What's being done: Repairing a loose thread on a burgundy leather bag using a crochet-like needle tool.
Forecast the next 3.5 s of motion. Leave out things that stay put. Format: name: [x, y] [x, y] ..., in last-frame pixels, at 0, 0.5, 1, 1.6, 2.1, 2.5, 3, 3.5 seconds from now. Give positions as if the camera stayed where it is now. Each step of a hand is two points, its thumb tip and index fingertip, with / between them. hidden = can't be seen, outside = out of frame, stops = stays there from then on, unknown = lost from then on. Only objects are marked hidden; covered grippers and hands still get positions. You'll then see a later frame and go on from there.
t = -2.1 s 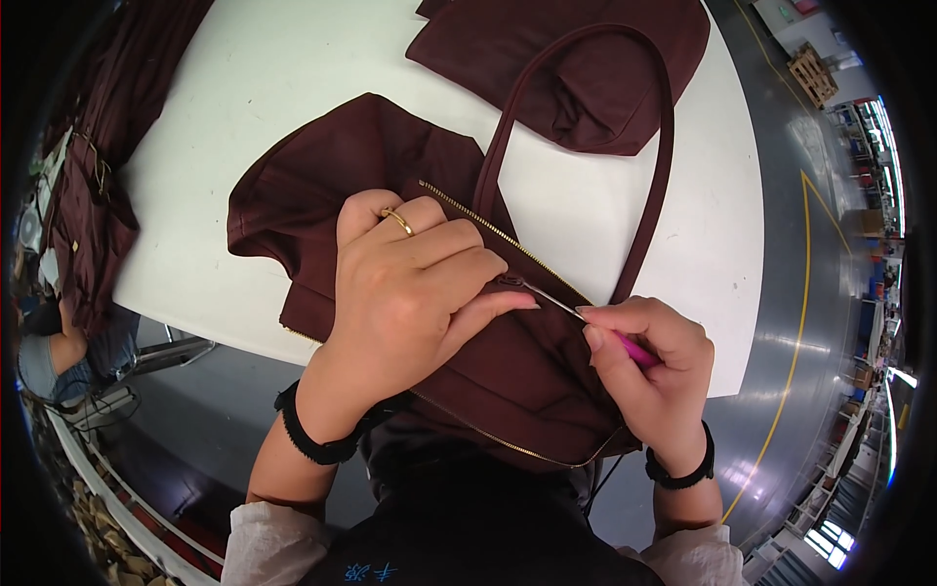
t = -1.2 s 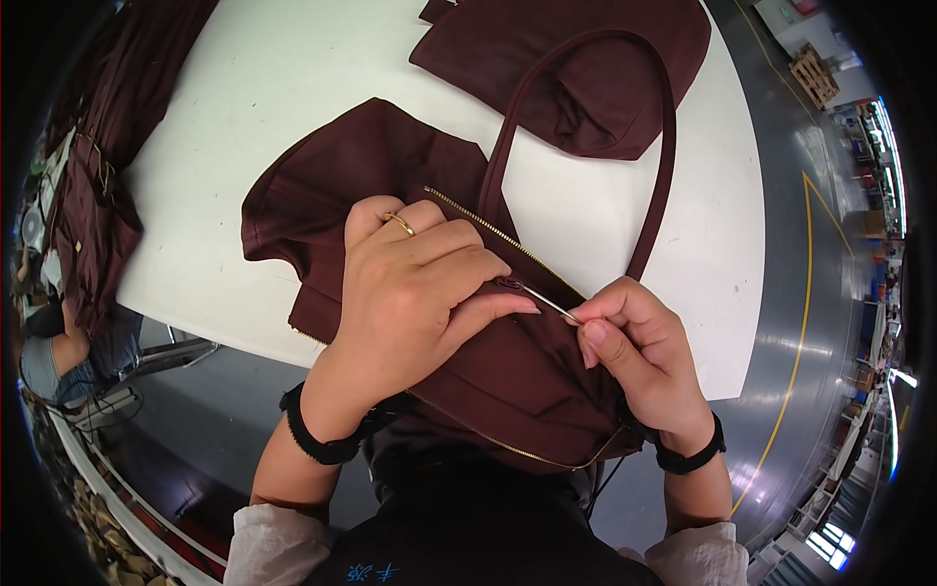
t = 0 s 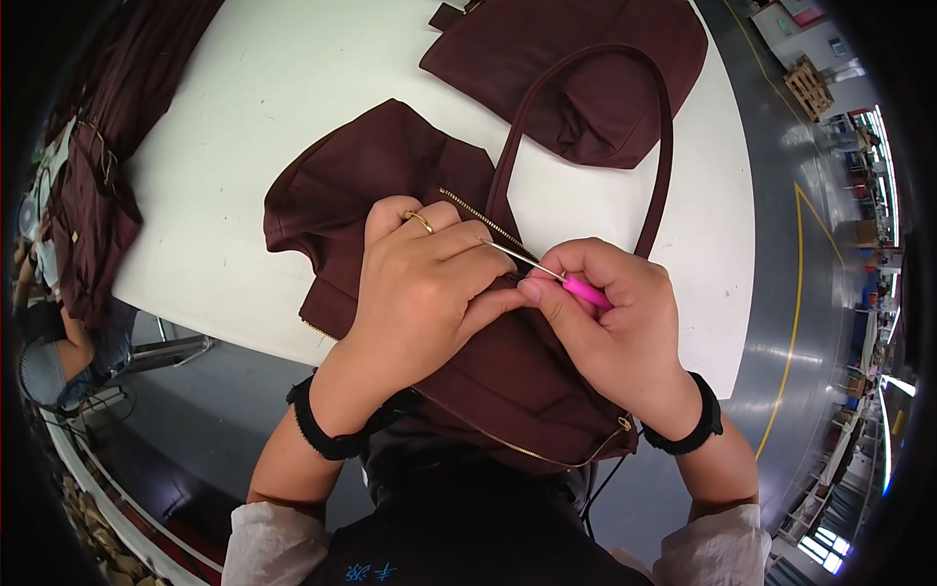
pink-handled needle tool: [559, 277] [557, 279] [588, 274] [562, 281] [558, 279] [553, 309] [595, 277] [555, 310]
right hand: [534, 285]/[545, 277] [529, 291]/[548, 283] [542, 303]/[556, 285] [537, 286]/[551, 281] [531, 289]/[552, 283] [536, 312]/[552, 303] [545, 302]/[557, 284] [546, 295]/[555, 292]

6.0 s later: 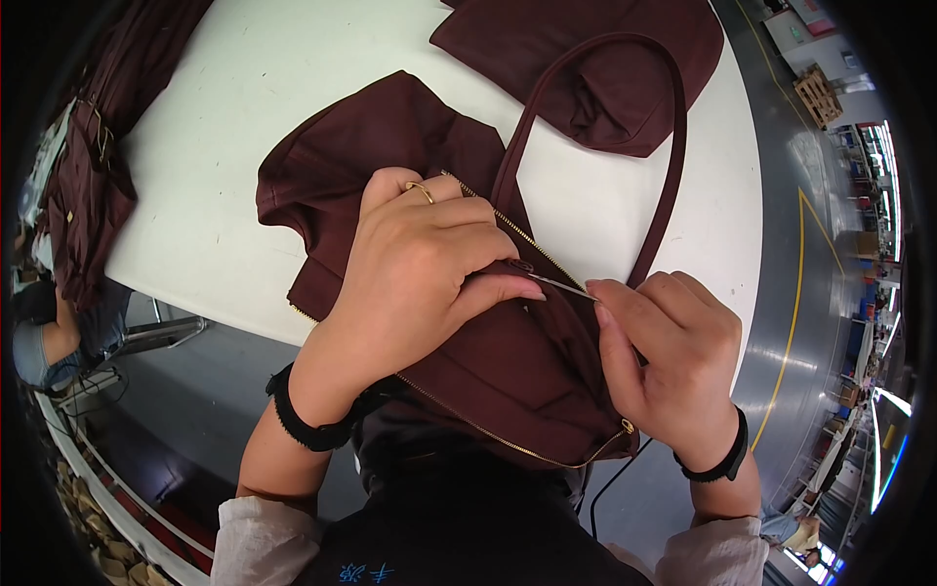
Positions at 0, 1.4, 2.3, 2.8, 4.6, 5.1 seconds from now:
pink-handled needle tool: [589, 296] [596, 302] [566, 324] [563, 325] [559, 317] [559, 316]
burgundy bag with gold zipper: [447, 268] [484, 292] [469, 284] [463, 282] stops
left hand: [524, 296]/[504, 262] [541, 279]/[532, 279] [506, 293]/[526, 271] stops
right hand: [609, 316]/[603, 291] [615, 316]/[609, 308] [576, 335]/[579, 336] [569, 338]/[578, 342] [568, 329]/[569, 335] [569, 329]/[575, 339]

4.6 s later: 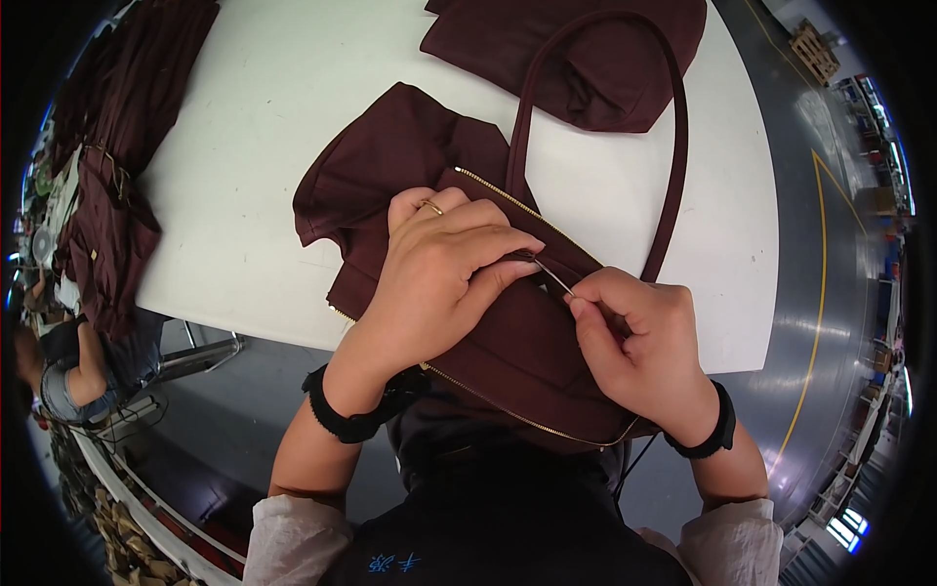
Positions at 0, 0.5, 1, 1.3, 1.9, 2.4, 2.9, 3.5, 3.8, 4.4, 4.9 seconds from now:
right hand: [582, 305]/[583, 311] [583, 305]/[590, 314] [573, 298]/[580, 307] [571, 295]/[578, 304] [575, 301]/[580, 307] [578, 305]/[587, 313] [569, 302]/[581, 310] [575, 308]/[576, 316] [571, 307]/[572, 316] [567, 307]/[562, 314] [554, 304]/[561, 306]

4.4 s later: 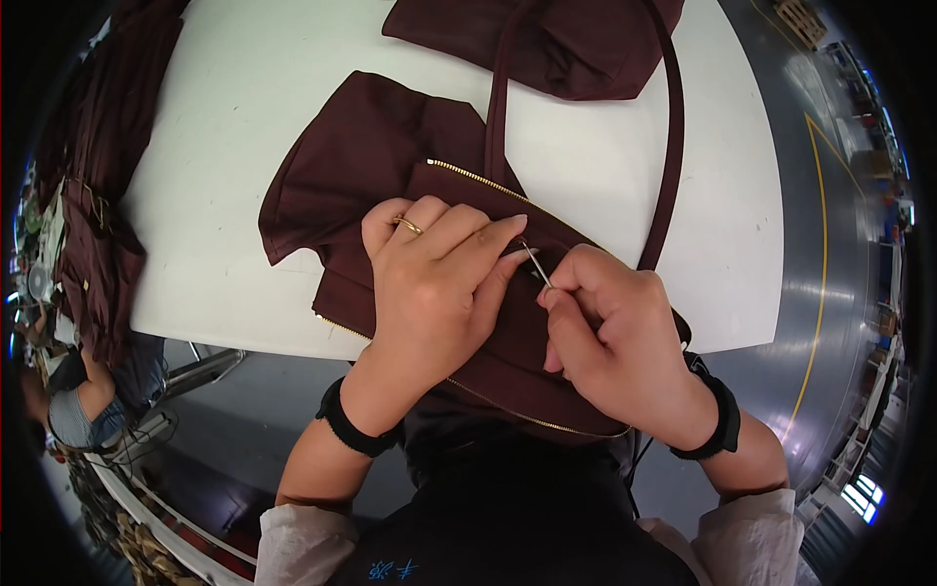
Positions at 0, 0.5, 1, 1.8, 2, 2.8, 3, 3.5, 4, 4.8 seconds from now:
pink-handled needle tool: [548, 284] [547, 278] [551, 275] [570, 243] [567, 246] [545, 235] [545, 234] [586, 239] [547, 259] [542, 234]
right hand: [561, 295]/[557, 304] [547, 293]/[555, 294] [552, 284]/[550, 291] [536, 257]/[546, 246] [534, 255]/[546, 245] [532, 239]/[544, 238] [537, 242]/[547, 239] [539, 253]/[549, 240] [542, 253]/[539, 245] [537, 242]/[548, 239]

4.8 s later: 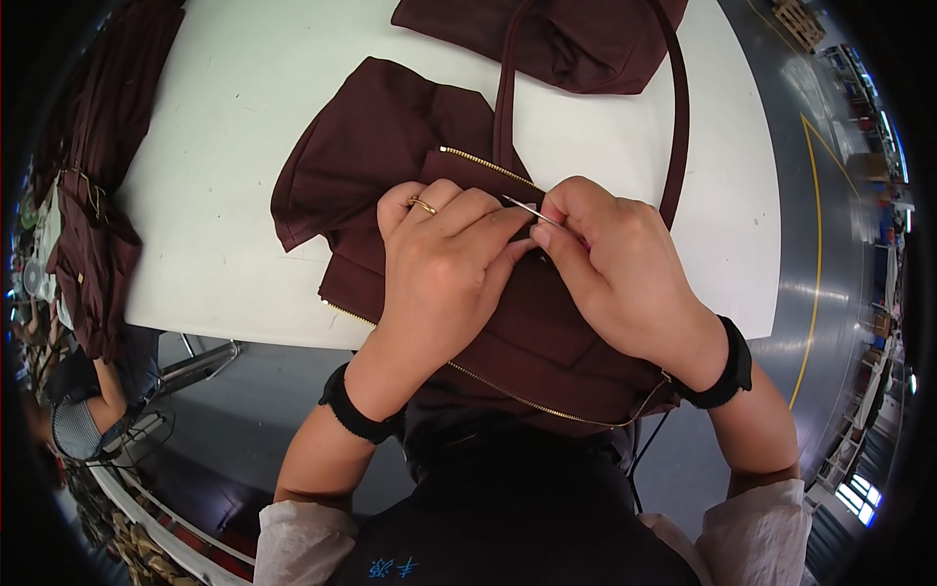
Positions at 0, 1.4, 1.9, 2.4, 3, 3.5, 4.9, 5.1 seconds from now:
pink-handled needle tool: [553, 223] [584, 208] [585, 209] [587, 208] [571, 222] [575, 223] [601, 243] [598, 238]
left hand: [516, 239]/[518, 219] [512, 252]/[499, 136] [508, 253]/[499, 136] [511, 254]/[501, 137] [520, 249]/[508, 134] [527, 250]/[513, 134] [530, 249]/[506, 131] unknown
right hand: [548, 231]/[559, 228] [548, 243]/[544, 250] [547, 245]/[543, 245] [545, 247]/[542, 249] [545, 244]/[558, 239] [556, 239]/[551, 234] [562, 240]/[570, 226] [560, 241]/[565, 233]

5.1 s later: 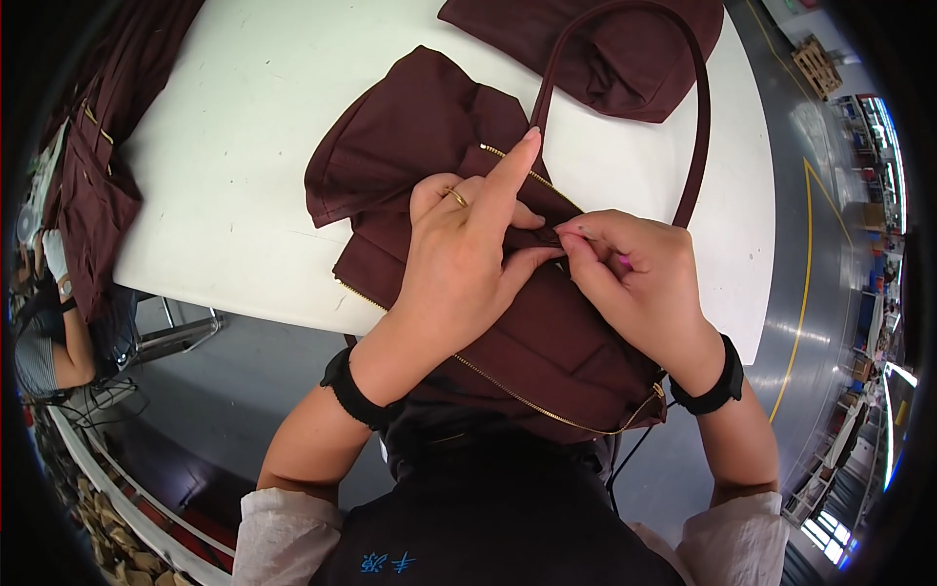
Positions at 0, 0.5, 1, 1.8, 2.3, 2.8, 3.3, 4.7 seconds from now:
pink-handled needle tool: [608, 251] [554, 290] [570, 284] [615, 261] [558, 291] [602, 288] [612, 258] [627, 251]
right hand: [572, 249]/[578, 243] [568, 270]/[569, 255] [564, 260]/[577, 253] [575, 253]/[585, 241] [569, 269]/[579, 266] [574, 261]/[584, 253] [568, 253]/[575, 244] [580, 255]/[590, 247]

